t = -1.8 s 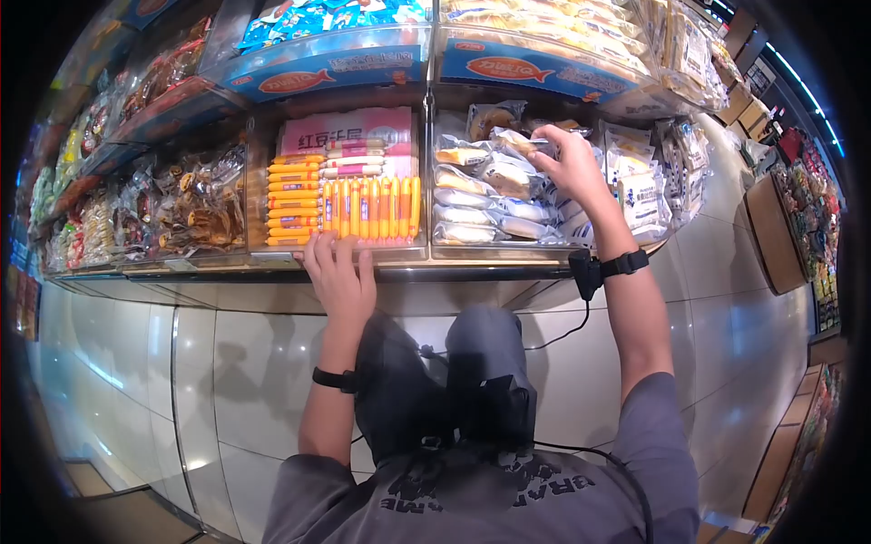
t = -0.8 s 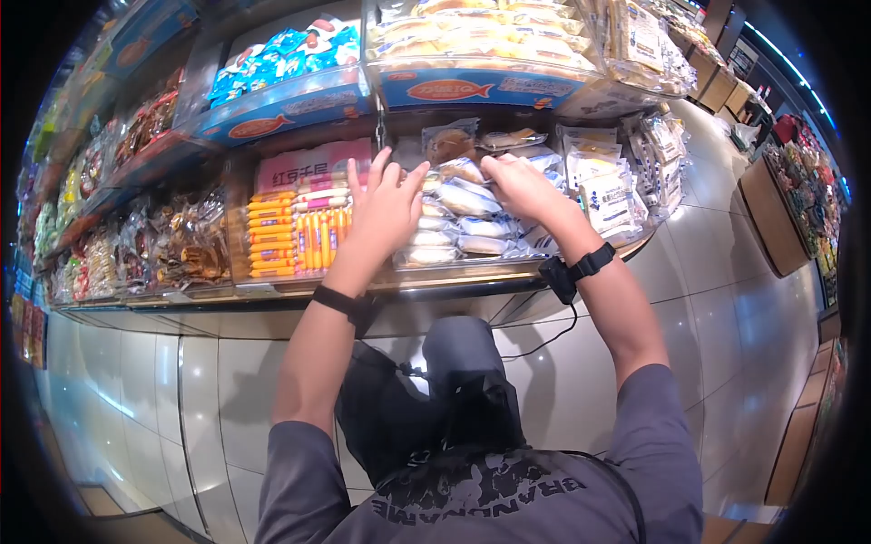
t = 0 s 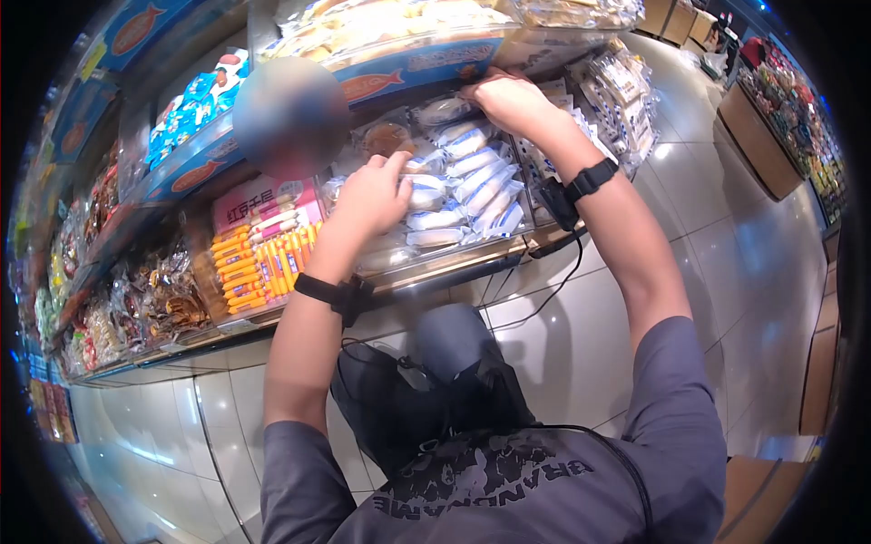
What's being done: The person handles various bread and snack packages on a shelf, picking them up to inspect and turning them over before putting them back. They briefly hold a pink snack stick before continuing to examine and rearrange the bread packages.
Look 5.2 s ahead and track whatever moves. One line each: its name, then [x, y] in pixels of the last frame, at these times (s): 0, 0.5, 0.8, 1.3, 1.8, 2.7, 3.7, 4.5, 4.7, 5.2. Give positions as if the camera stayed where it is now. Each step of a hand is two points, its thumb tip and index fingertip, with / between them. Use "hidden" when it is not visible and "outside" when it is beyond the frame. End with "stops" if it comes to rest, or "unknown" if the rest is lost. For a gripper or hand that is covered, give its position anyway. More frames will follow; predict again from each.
pink snack stick: [274, 209] [274, 209] [274, 209] [274, 209] [274, 209] [277, 200] [840, 250] [568, 110] [383, 155] [289, 196]
left hand: [408, 180]/[405, 156] [434, 239]/[435, 183] [424, 208]/[444, 184] [432, 214]/[439, 174] [266, 306]/[260, 297] [263, 211]/[262, 197] [477, 274]/[477, 211] [361, 280]/[359, 249] [321, 288]/[298, 267] [328, 308]/[307, 285]
right hand: [478, 101]/[463, 99] [500, 203]/[488, 177] [513, 223]/[497, 201] [506, 228]/[492, 202] [505, 221]/[490, 200] [509, 222]/[492, 202] [825, 279]/[814, 245] [613, 168]/[599, 167] [418, 177]/[420, 192] [285, 214]/[286, 202]

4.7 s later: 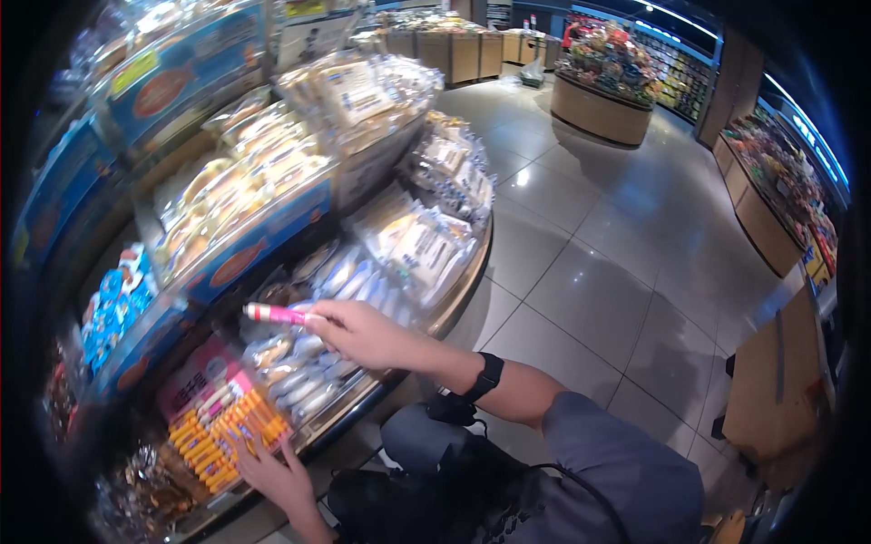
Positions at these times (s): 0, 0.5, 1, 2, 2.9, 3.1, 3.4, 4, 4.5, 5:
pink snack stick: [278, 314] [216, 374] [208, 386] stops
left hand: [278, 442]/[251, 431] [292, 457]/[265, 443] [292, 456]/[264, 440] [162, 467]/[158, 414] [370, 349]/[355, 318] [377, 344]/[365, 316] [397, 343]/[389, 315] [400, 376]/[391, 351] [401, 377]/[394, 352] [374, 406]/[364, 382]
right hand: [308, 324]/[315, 334] [221, 388]/[218, 378] [214, 397]/[207, 389] [730, 293]/[723, 236] [435, 258]/[437, 212] [443, 257]/[449, 205] [706, 278]/[698, 275] [787, 357]/[803, 356] [785, 370]/[803, 367] [768, 383]/[791, 379]

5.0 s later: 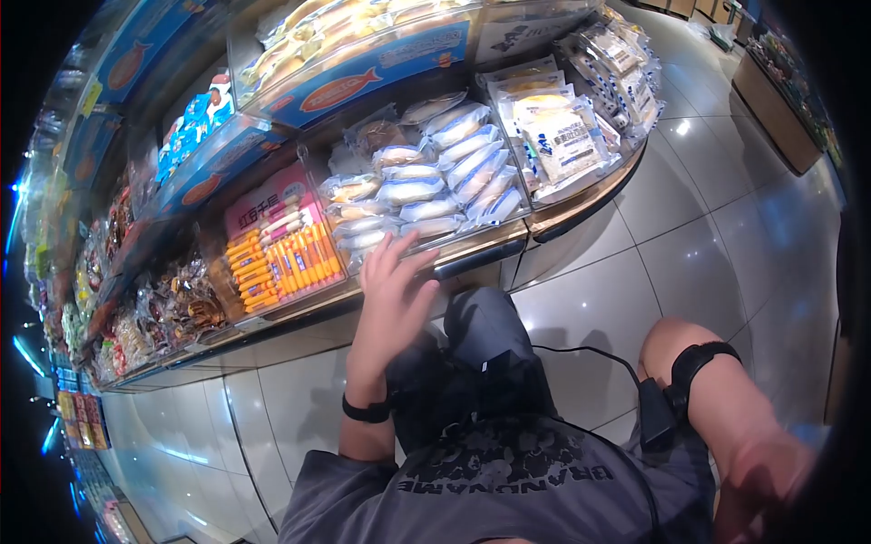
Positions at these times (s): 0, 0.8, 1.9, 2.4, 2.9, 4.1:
white flat bread package with blue print: [565, 143] [565, 143] [558, 125] [589, 36] outside outside
left hand: [433, 286]/[434, 256] [388, 305]/[384, 276] [285, 408]/[288, 373] [58, 321]/[84, 227] unknown

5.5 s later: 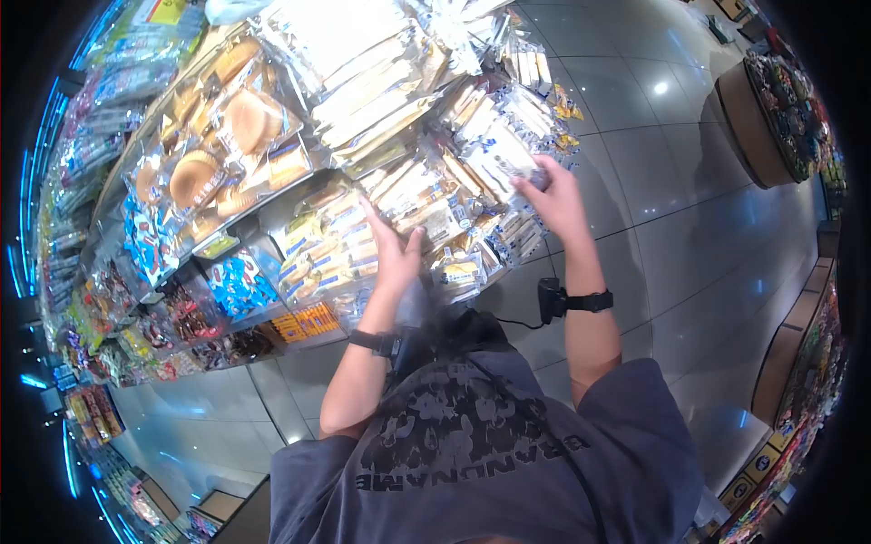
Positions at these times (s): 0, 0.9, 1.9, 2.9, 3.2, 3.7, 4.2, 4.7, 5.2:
white flat bread package with blue print: [512, 160] [469, 160] [521, 214] [571, 327] [561, 256] [621, 182] [650, 160] [660, 137] [695, 113]
left hand: [418, 229]/[360, 197] [415, 235]/[361, 205] [414, 265]/[404, 253] [544, 338]/[538, 317] [551, 269]/[541, 256] [619, 197]/[603, 186] [643, 170]/[635, 156] [651, 138]/[646, 133] [692, 110]/[683, 103]
right hand: [515, 180]/[523, 163] [476, 166]/[480, 141] [539, 211]/[557, 173] [596, 346]/[610, 299] [669, 266]/[671, 244] [770, 244]/[787, 247] [700, 181]/[705, 171] [773, 174]/[783, 177] [775, 239]/[774, 236]

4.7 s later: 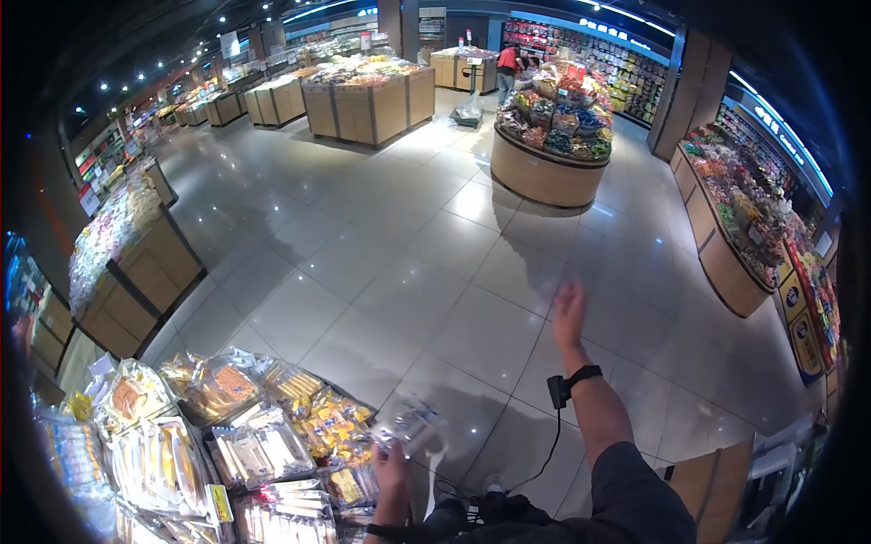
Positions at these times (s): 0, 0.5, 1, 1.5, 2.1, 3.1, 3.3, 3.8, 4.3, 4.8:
white flat bread package with blue print: [407, 427] [409, 392] [487, 420] [355, 397] [271, 428] [252, 447] [249, 445] [349, 484] [363, 454] [370, 434]
left hand: [396, 443]/[391, 438] [400, 402]/[394, 392] [474, 433]/[472, 418] [352, 404]/[346, 396] [305, 477]/[297, 475] [399, 517]/[392, 517] [395, 516]/[387, 517] [373, 493]/[364, 499] [374, 461]/[365, 468] [371, 451]/[364, 455]
right hand: [561, 293]/[573, 277] [606, 369]/[605, 362] [497, 435]/[498, 404] [371, 386]/[360, 378] [264, 410]/[260, 410] [238, 431]/[232, 433] [242, 423]/[236, 424] [327, 469]/[308, 472] [370, 445]/[352, 451] [374, 425]/[360, 426]

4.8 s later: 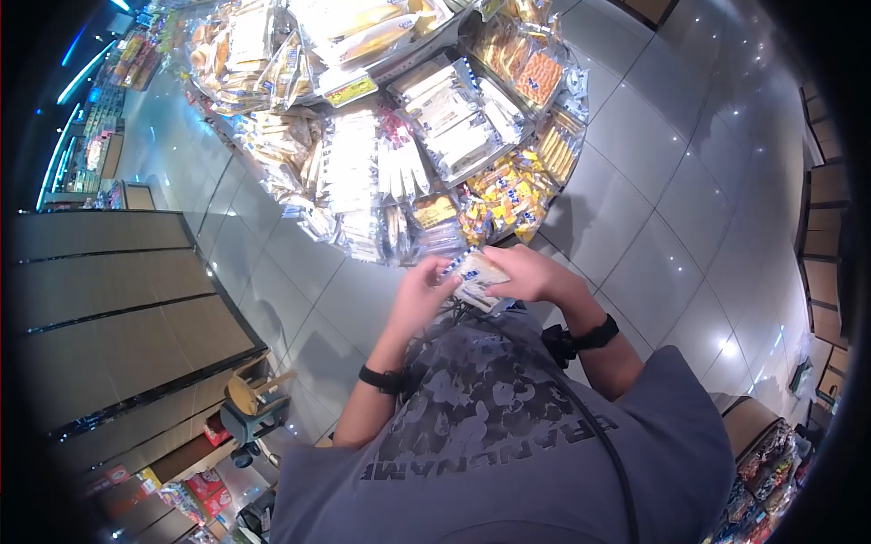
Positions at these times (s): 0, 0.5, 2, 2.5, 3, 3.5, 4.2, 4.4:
white flat bread package with blue print: [479, 279] [489, 295] [332, 310] [322, 339] [324, 334] [324, 317] [347, 260] [319, 252]
second flat bread package with blue print: hidden hidden hidden hidden [375, 225] [366, 223] [390, 239] [340, 239]
left hand: [457, 276]/[452, 266] [467, 306]/[454, 303] [294, 355]/[293, 344] [314, 345]/[317, 338] [315, 341]/[318, 335] [313, 324]/[314, 316] [342, 270]/[350, 263] [330, 267]/[335, 263]
right hand: [488, 290]/[490, 268] [505, 310]/[502, 289] [335, 311]/[341, 302] [365, 270]/[378, 261] [365, 228]/[388, 223] [372, 218]/[380, 215] [392, 254]/[399, 226] [347, 247]/[351, 226]

